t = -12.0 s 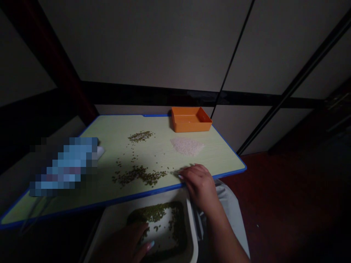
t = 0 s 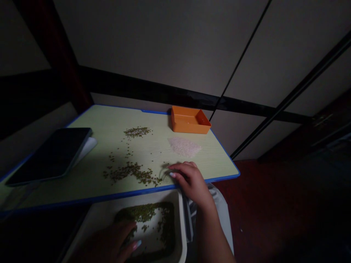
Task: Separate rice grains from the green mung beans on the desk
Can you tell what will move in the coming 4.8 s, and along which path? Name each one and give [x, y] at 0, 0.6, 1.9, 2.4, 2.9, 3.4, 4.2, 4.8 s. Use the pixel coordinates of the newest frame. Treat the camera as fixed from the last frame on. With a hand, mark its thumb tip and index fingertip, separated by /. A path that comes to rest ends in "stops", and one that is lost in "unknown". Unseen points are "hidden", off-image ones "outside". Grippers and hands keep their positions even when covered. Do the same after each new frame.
small clear plastic scraper: [165, 170] [165, 172] [101, 162] [83, 167] [158, 162] [166, 171] [168, 166] [173, 158]
right hand: [172, 173]/[166, 171] [173, 175]/[168, 172] [105, 166]/[117, 165] [89, 169]/[106, 167] [165, 164]/[175, 168] [168, 172]/[182, 174] [173, 167]/[183, 173] [180, 158]/[187, 166]

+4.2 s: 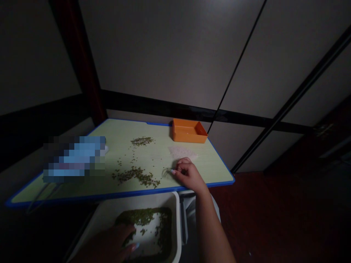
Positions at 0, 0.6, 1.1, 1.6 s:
small clear plastic scraper: [167, 171] [172, 164] [175, 165] [170, 164]
right hand: [171, 172]/[180, 177] [178, 164]/[184, 171] [179, 165]/[183, 172] [177, 164]/[182, 170]

